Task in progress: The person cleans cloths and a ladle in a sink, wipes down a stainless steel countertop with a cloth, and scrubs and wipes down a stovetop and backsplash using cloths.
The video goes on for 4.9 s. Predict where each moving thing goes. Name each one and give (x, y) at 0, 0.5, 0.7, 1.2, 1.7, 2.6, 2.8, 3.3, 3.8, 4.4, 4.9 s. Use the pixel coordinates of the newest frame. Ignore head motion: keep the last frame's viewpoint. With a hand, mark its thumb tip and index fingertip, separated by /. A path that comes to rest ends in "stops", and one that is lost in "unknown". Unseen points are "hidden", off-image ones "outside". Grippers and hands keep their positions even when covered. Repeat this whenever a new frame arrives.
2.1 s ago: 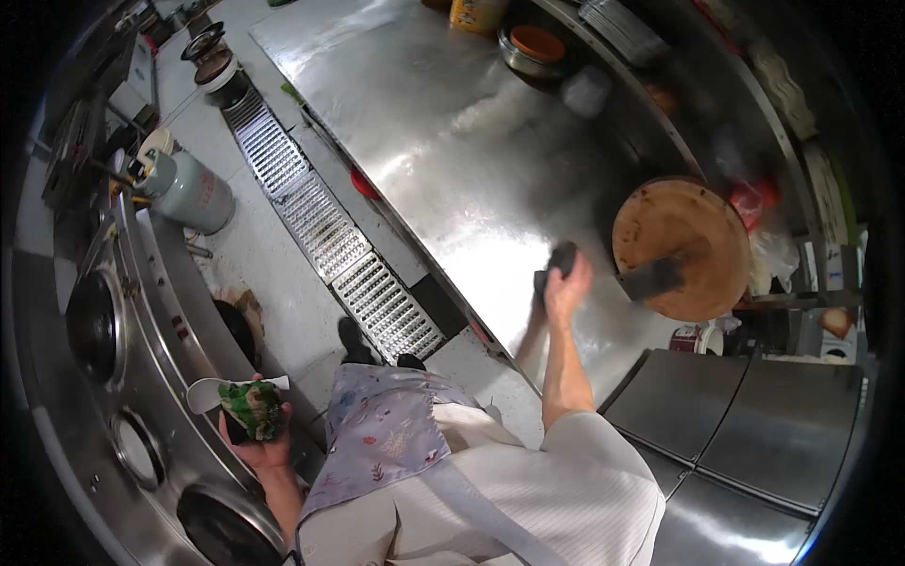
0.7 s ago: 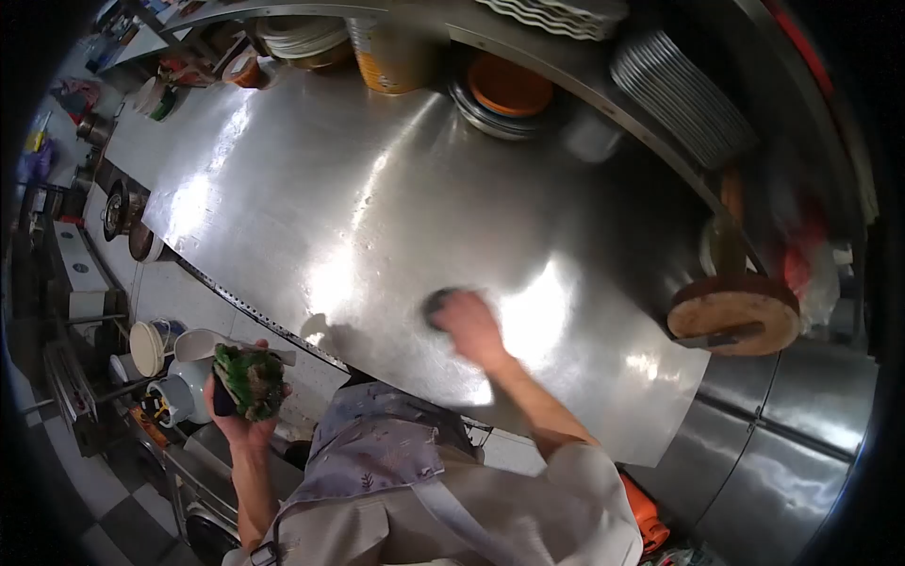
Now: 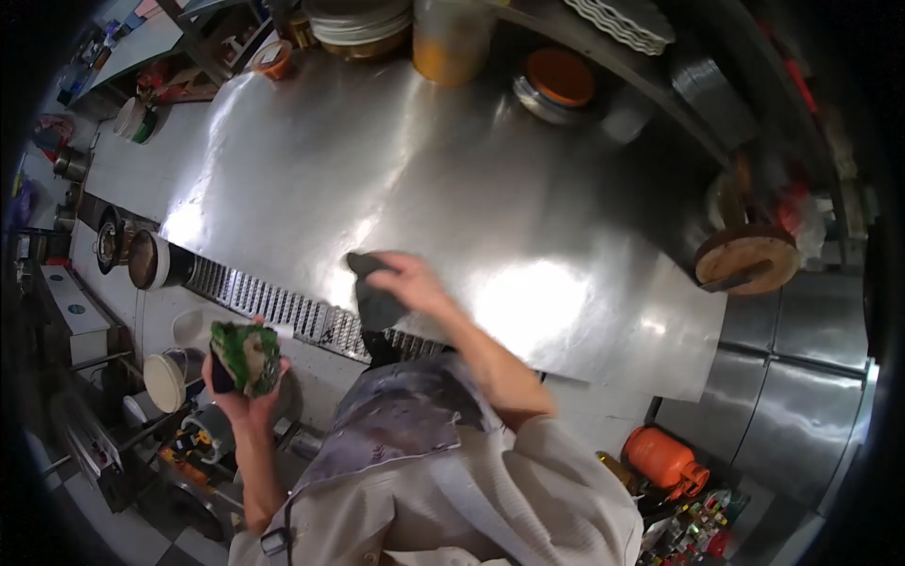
dark grey cloth: (375, 291) (375, 254) (375, 270) (634, 220) (385, 185) (301, 286) (396, 162) (239, 264) (232, 116) (196, 261) (325, 295)
bundle of green, tan and purple cloths: (245, 358) (240, 338) (249, 316) (285, 276) (274, 256) (185, 293) (185, 296) (158, 319) (151, 349) (145, 355) (184, 401)
white plastic ladle: (206, 327) (209, 298) (219, 273) (261, 236) (253, 218) (162, 269) (161, 275) (136, 302) (131, 343) (123, 345) (160, 380)
steel wool scrubber: (267, 375) (261, 355) hidden hidden hidden hidden hidden hidden hidden hidden (199, 411)
left hand: (210, 348)/(233, 319) (209, 321)/(234, 296) (219, 295)/(248, 275) (252, 257)/(283, 239) (240, 238)/(275, 221) (160, 287)/(178, 264) (160, 293)/(176, 271) (137, 317)/(148, 295) (132, 356)/(142, 334) (125, 363)/(138, 337) (165, 395)/(173, 377)
right hand: (379, 279)/(374, 256) (372, 275)/(382, 250) (387, 285)/(388, 267) (641, 200)/(664, 207) (383, 192)/(387, 170) (285, 275)/(267, 255) (379, 162)/(380, 138) (219, 256)/(203, 243) (237, 107)/(242, 86) (171, 255)/(162, 246) (321, 327)/(292, 299)

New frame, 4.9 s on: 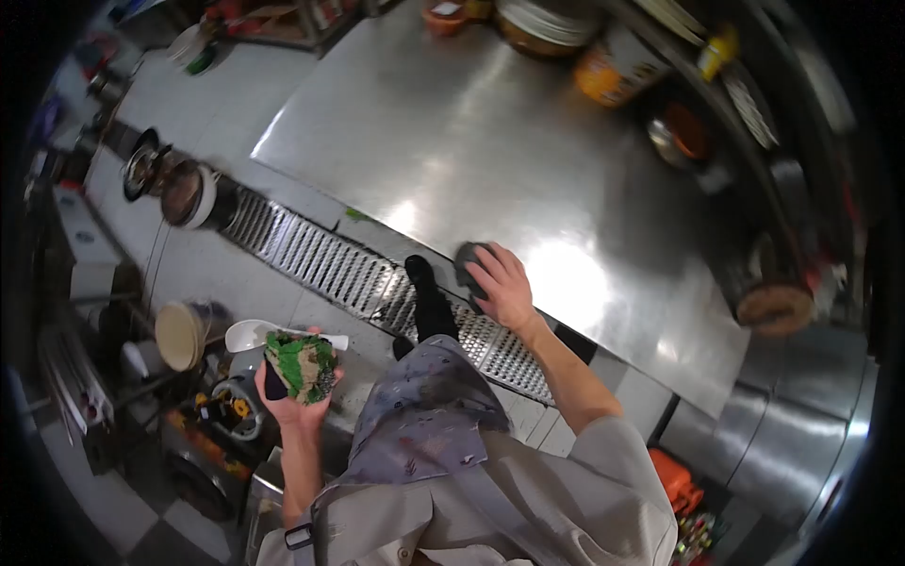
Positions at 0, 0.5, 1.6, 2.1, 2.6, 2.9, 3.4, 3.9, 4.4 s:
dark grey cloth: (474, 270) (637, 395) (471, 358) (458, 428) outside stops
bundle of green, tan and purple cloths: (300, 366) (294, 366) (415, 454) (486, 519) (507, 544) (496, 538) outside hidden hidden
white plastic ladle: (263, 334) (279, 365) (398, 554) outside outside outside (446, 527) (499, 458) (475, 164)
steel wool scrubber: (324, 381) (333, 419) hidden hidden hidden hidden hidden hidden hidden
left hand: (265, 355)/(289, 331) (280, 385)/(303, 364) (416, 557)/(406, 532) outside outside outside outside outside (400, 473)/(379, 468)
right hand: (482, 300)/(471, 265) (648, 395)/(664, 385) (457, 389)/(457, 399) (454, 488)/(463, 485) outside outside (474, 517)/(469, 512) (537, 473)/(518, 457) (514, 254)/(495, 209)

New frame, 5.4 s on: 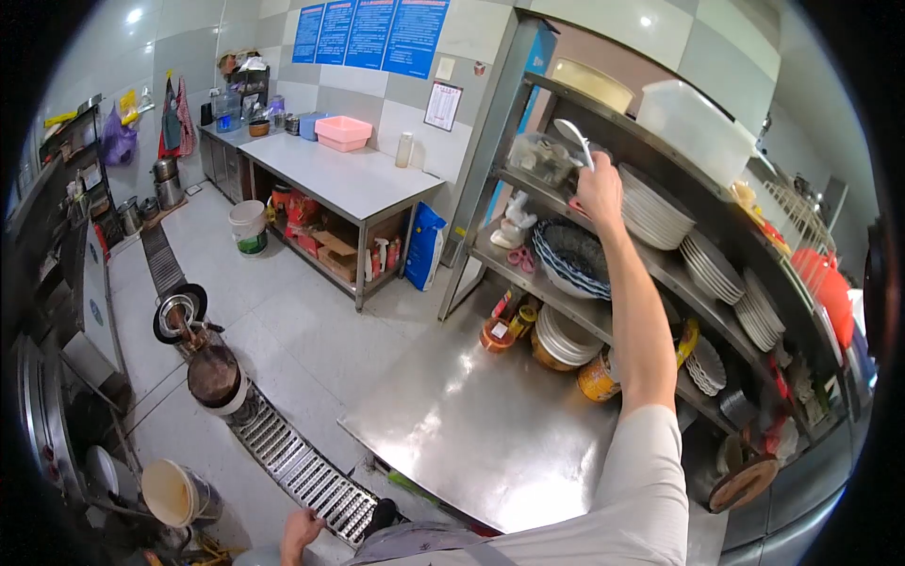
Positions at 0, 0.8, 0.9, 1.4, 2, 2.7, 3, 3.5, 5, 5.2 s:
left hand: (328, 523)/(317, 517) (345, 485)/(344, 475) (371, 495)/(373, 484) outside outside outside unknown
right hand: (581, 167)/(593, 155) (571, 413)/(571, 401) (566, 487)/(568, 480) outside outside unknown

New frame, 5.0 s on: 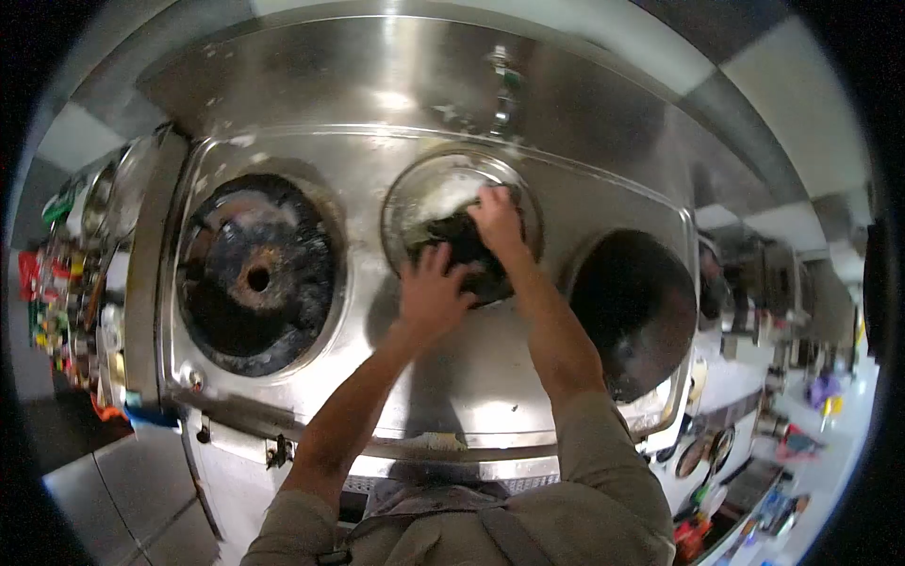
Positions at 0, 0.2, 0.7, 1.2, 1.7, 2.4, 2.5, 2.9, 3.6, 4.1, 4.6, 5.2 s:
dark grey cloth: (467, 238) (463, 262) hidden hidden hidden hidden hidden hidden hidden hidden hidden hidden
steel wool scrubber: hidden (473, 240) (531, 334) (578, 403) (645, 385) (647, 399) (659, 400) (649, 405) (673, 362) (662, 408) (660, 375) (640, 388)
left hand: (476, 296)/(464, 266) (453, 283)/(434, 257) (459, 276)/(452, 258) (471, 342)/(472, 323) (479, 457)/(474, 447) (550, 449)/(546, 439) (551, 448)/(546, 439) (554, 442)/(551, 436) (595, 438)/(587, 434) (591, 436)/(584, 432) (594, 438)/(588, 434) (598, 439)/(591, 434)
right hand: (467, 205)/(474, 190) (479, 239)/(479, 232) (517, 341)/(539, 319) (568, 413)/(577, 396) (642, 388)/(642, 376) (644, 407)/(648, 396) (654, 405)/(656, 397) (642, 415)/(645, 404) (671, 376)/(671, 372) (662, 411)/(659, 402) (655, 382)/(658, 373) (642, 401)/(638, 392)

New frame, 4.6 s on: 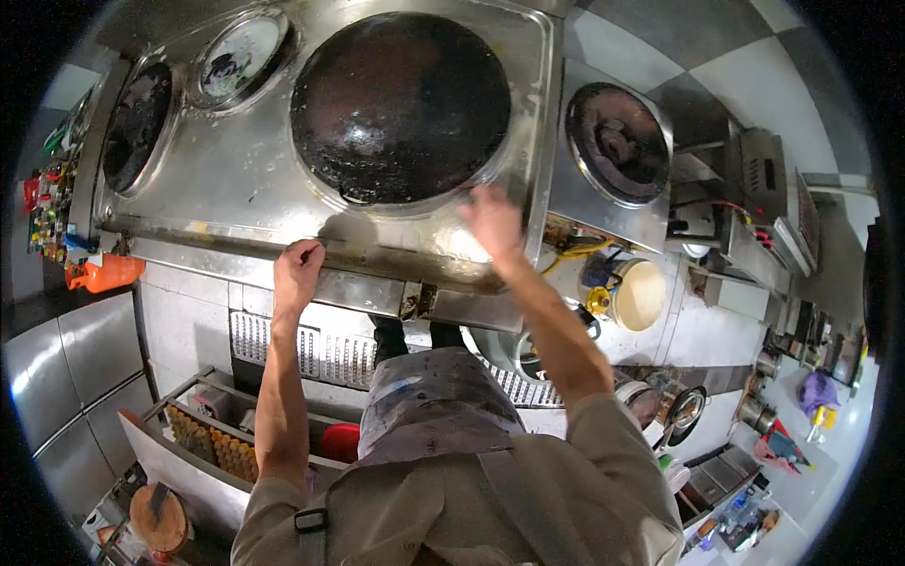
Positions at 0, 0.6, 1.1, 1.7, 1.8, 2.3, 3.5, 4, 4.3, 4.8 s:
steel wool scrubber: (478, 202) (438, 213) (341, 220) (389, 221) (350, 215) (331, 220) (285, 68) (284, 111) (278, 107) (296, 199)
left hand: (319, 250)/(317, 244) (318, 247)/(316, 242) (302, 243)/(304, 241) (292, 247)/(295, 243) (293, 248)/(296, 244) (291, 248)/(295, 245) (272, 239)/(267, 243) stops
right hand: (463, 208)/(479, 201) (444, 236)/(434, 220) (362, 232)/(363, 223) (407, 237)/(404, 233) (376, 231)/(373, 227) (343, 231)/(347, 223) (278, 74)/(282, 60) (289, 120)/(287, 123) (285, 122)/(283, 122) (296, 204)/(297, 200)

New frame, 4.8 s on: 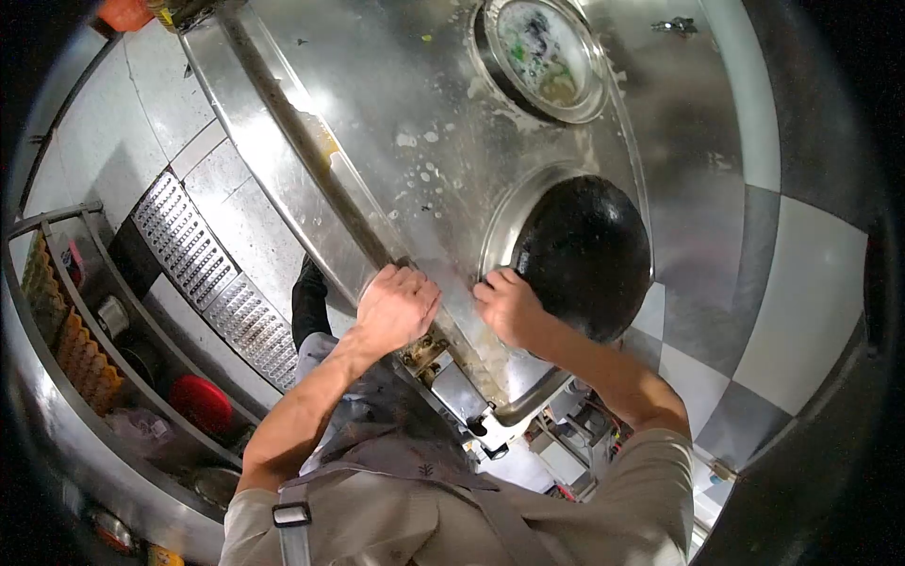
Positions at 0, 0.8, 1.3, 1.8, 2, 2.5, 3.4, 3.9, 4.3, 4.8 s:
steel wool scrubber: (488, 284) (512, 193) (500, 219) (526, 364) (557, 364) (587, 342) (633, 258) (635, 248) (628, 226) (606, 166)
left hand: (435, 299)/(428, 296) (434, 296)/(426, 295) (434, 296)/(425, 292) (437, 293)/(432, 284) (440, 291)/(430, 286) (487, 249)/(504, 229) (519, 214)/(528, 180) (519, 210)/(526, 178) (506, 202)/(520, 180) (509, 201)/(523, 176)
right hand: (481, 286)/(489, 288) (513, 204)/(512, 200) (496, 240)/(495, 238) (520, 367)/(525, 363) (548, 361)/(552, 357) (577, 344)/(581, 339) (629, 271)/(630, 263) (636, 254)/(637, 245) (628, 228)/(630, 228) (601, 171)/(603, 167)

